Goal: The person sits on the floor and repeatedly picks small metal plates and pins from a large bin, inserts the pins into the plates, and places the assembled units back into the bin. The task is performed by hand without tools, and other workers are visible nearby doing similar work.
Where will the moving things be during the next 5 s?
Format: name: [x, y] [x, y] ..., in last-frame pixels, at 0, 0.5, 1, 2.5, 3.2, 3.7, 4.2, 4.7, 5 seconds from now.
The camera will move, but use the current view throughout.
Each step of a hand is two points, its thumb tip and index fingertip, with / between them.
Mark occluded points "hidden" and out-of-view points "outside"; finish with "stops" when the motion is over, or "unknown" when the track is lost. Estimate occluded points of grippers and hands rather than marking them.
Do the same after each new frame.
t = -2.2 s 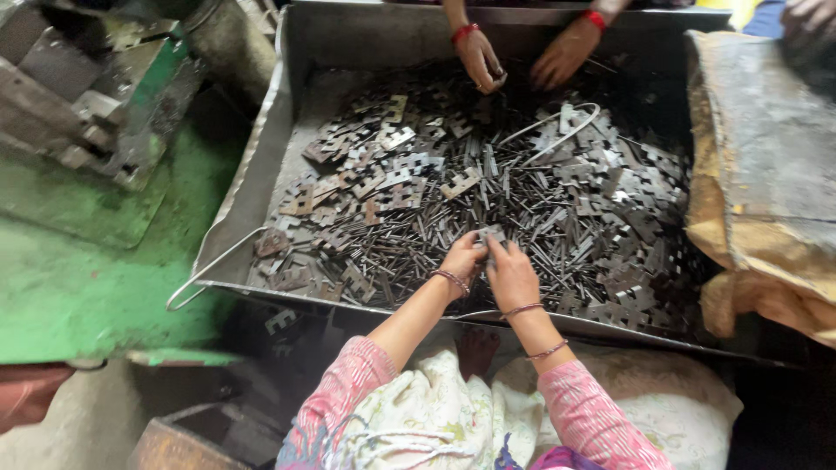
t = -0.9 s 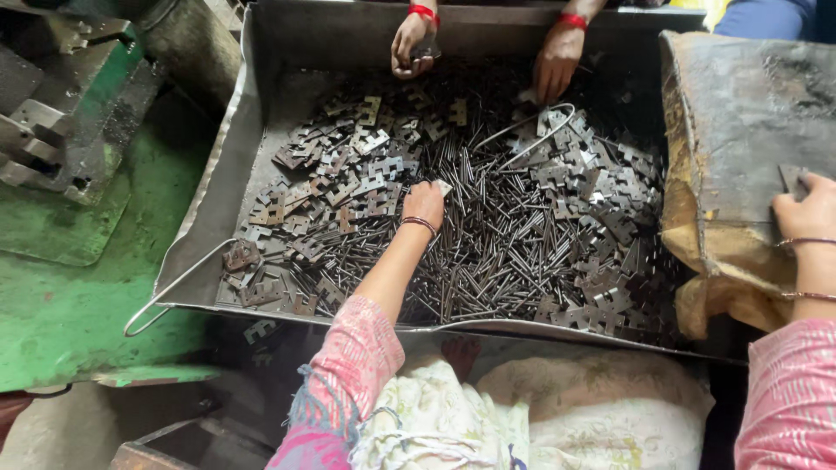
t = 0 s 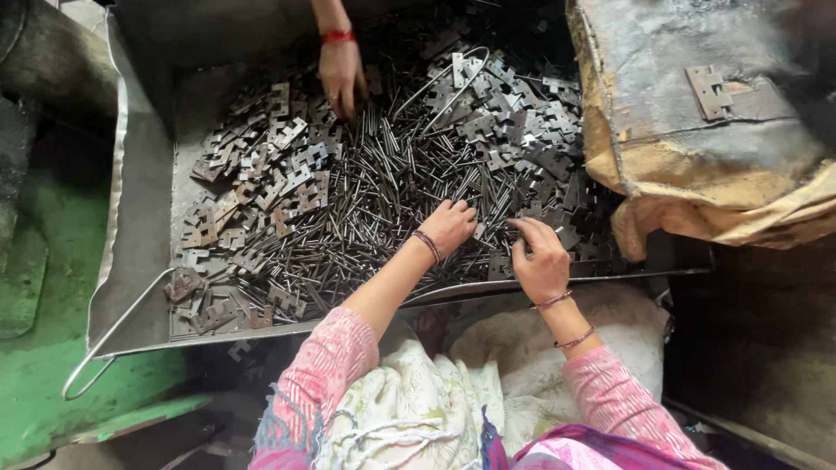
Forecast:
notched metal hinge plate: [475, 228] [436, 210] [418, 227] [420, 232] [422, 234] [424, 236] [431, 236] [426, 227] [427, 221]
notched metal hinge plate: hidden hidden hidden [544, 224] [484, 215] [447, 215] [442, 222] [434, 236] [436, 227]
thin steel pin: [512, 227] [502, 226] [439, 234] [426, 232] [428, 233] [433, 234] hidden hidden hidden
left hand: [463, 230]/[467, 227] [444, 221]/[444, 209] [425, 223]/[424, 222] [415, 222]/[421, 216] [418, 222]/[425, 219] [418, 225]/[426, 220] [416, 222]/[429, 219] [428, 222]/[435, 213] [432, 217]/[439, 209]
right hand: [520, 238]/[512, 220] [512, 235]/[505, 224] [446, 241]/[448, 233] [560, 232]/[565, 221] [487, 223]/[477, 206] [455, 226]/[445, 218] [461, 225]/[443, 210] [424, 252]/[436, 225] [426, 245]/[434, 216]

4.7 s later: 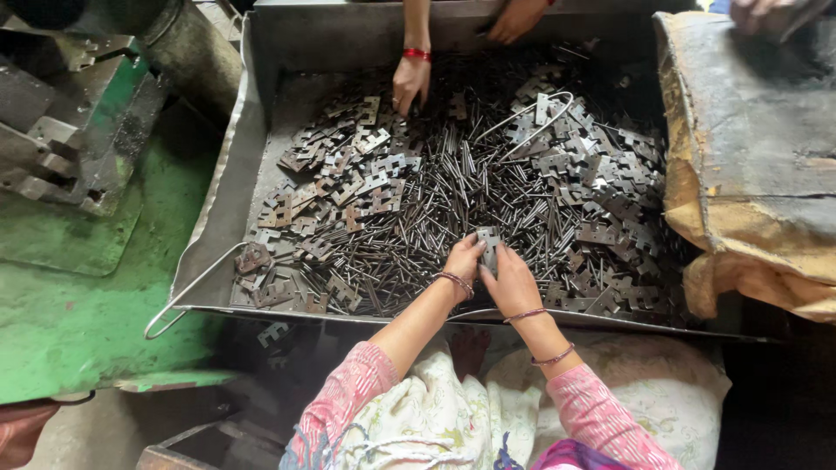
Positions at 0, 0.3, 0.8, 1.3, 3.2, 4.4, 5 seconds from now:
notched metal hinge plate: [487, 244] [489, 239] [486, 229] [477, 233] [646, 170] hidden hidden
notched metal hinge plate: [491, 255] [494, 247] [496, 235] [486, 239] [647, 183] hidden hidden
notched metal hinge plate: hidden hidden hidden hidden [359, 199] [468, 205] [476, 228]
left hand: [486, 241]/[493, 234] [489, 237]/[497, 232] [488, 236]/[495, 231] [483, 241]/[489, 238] [359, 210]/[362, 199] [448, 211]/[456, 206] [497, 260]/[502, 258]
right hand: [482, 267]/[498, 244] [485, 261]/[498, 235] [499, 245]/[493, 226] [488, 260]/[490, 229] [623, 205]/[623, 183] [558, 262]/[560, 242] [562, 263]/[564, 243]

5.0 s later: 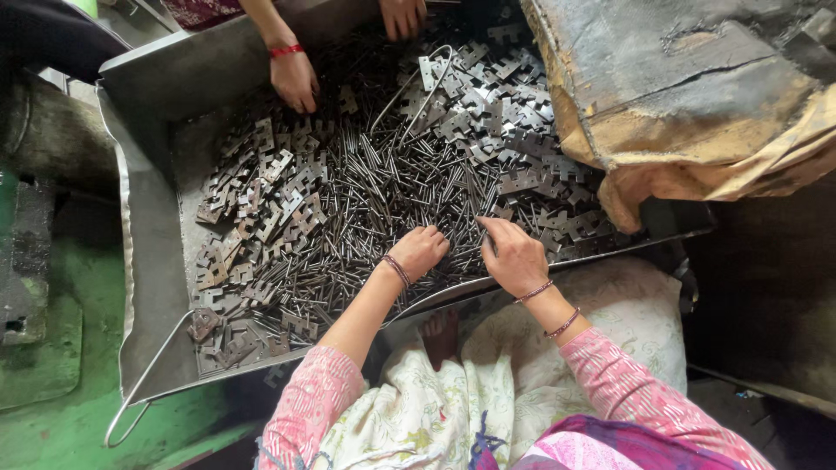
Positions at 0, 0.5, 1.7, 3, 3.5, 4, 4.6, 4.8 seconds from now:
notched metal hinge plate: [406, 228] [421, 241] [424, 252] [424, 231] hidden hidden hidden hidden
notched metal hinge plate: hidden hidden hidden hidden hidden [318, 205] [317, 212] [328, 228]
thin steel pin: [481, 222] [428, 241] hidden hidden hidden hidden hidden hidden
left hand: [436, 252]/[440, 248] [428, 244]/[426, 236] [413, 231]/[430, 235] [429, 228]/[435, 220] [322, 223]/[319, 213] [314, 221]/[311, 207] [310, 234]/[316, 220] [322, 234]/[323, 223]
right hand: [485, 239]/[480, 219] [441, 260]/[433, 226] [440, 245]/[424, 244] [435, 256]/[426, 222] unknown

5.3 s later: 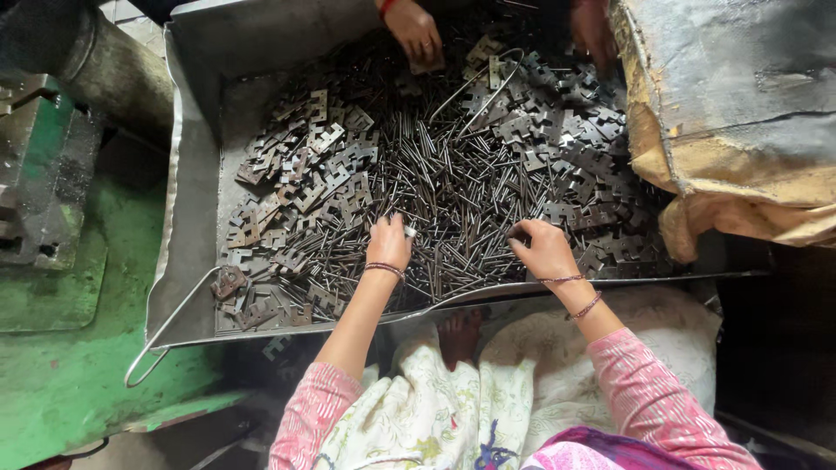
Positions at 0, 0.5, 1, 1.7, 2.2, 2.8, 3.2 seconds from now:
notched metal hinge plate: [408, 231] [408, 215] [451, 237] [457, 243] stops
thin steel pin: [512, 234] [509, 229] [461, 233] [465, 239] [464, 241] hidden hidden
left hand: [408, 239]/[399, 217] [408, 223]/[398, 217] [440, 225]/[444, 219] [453, 239]/[449, 231] [454, 242]/[448, 230] stops
right hand: [511, 241]/[512, 233] [507, 240]/[509, 230] [467, 243]/[468, 228] [563, 215]/[560, 201] [571, 226]/[574, 206] [570, 232]/[579, 215] [543, 221]/[547, 211]

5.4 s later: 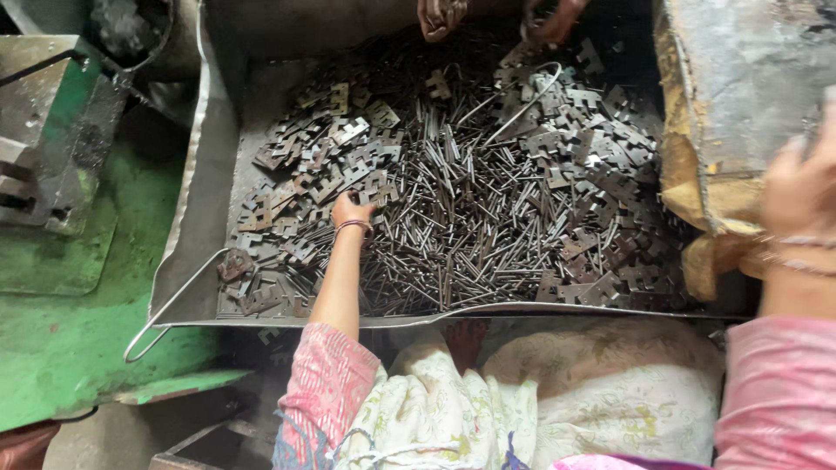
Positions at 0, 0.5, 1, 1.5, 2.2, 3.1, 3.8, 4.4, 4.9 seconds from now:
notched metal hinge plate: [362, 197] [490, 200] [498, 217] [506, 235] [570, 303] [530, 277] [476, 256] [484, 259] [475, 250]
notched metal hinge plate: hidden hidden hidden hidden hidden hidden [577, 265] [537, 247] [484, 256]
thin steel pin: hidden [585, 243] [583, 243] [589, 249] [582, 291] [540, 274] [485, 253] [493, 255] hidden
left hand: [372, 205]/[356, 195] [475, 209]/[487, 199] [516, 204]/[516, 200] [490, 234]/[497, 229] [560, 299]/[566, 287] [529, 269]/[529, 258] [485, 254]/[482, 243] [476, 247]/[485, 243] [465, 240]/[475, 244]

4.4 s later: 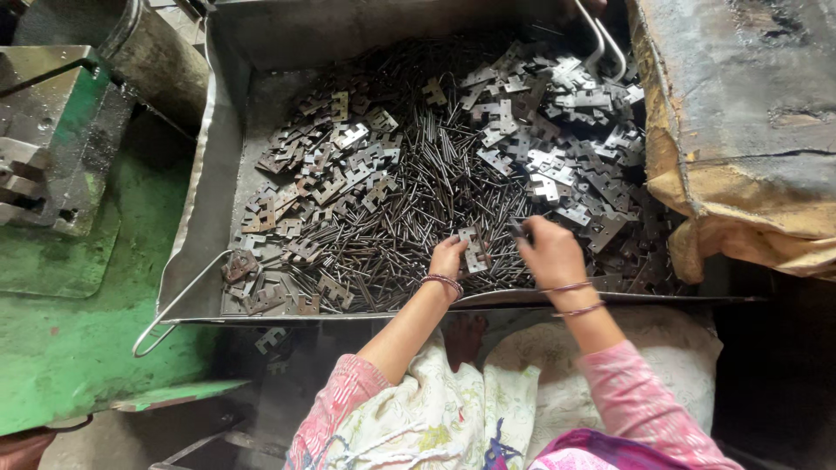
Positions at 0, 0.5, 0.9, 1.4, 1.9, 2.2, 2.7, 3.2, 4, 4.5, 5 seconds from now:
notched metal hinge plate: [473, 249] [464, 241] [468, 241] [474, 247] [471, 239] [470, 238] [543, 202] [820, 101] [826, 112] [831, 121] hidden
notched metal hinge plate: [520, 231] [470, 241] [479, 243] [487, 231] [479, 244] [480, 247] [553, 209] [825, 104] [834, 114] outside hidden
notched metal hinge plate: hidden hidden hidden hidden hidden hidden [398, 181] [394, 173] [453, 225] [474, 240] [472, 242]
left hand: [465, 240]/[475, 236] [455, 234]/[465, 237] [461, 238]/[468, 235] [472, 242]/[473, 233] [464, 237]/[472, 231] [470, 239]/[477, 230] [456, 223]/[460, 211] [399, 208]/[407, 173] [446, 227]/[444, 220] [468, 246]/[470, 230] [464, 244]/[470, 227]
right hand: [519, 238]/[526, 231] [473, 247]/[477, 234] [475, 259]/[480, 227] [491, 237]/[492, 222] [477, 258]/[484, 232] [477, 260]/[480, 232] [550, 212]/[555, 195] [782, 145]/[782, 138] [492, 224]/[496, 218] [487, 245]/[498, 243] [542, 196]/[542, 188]

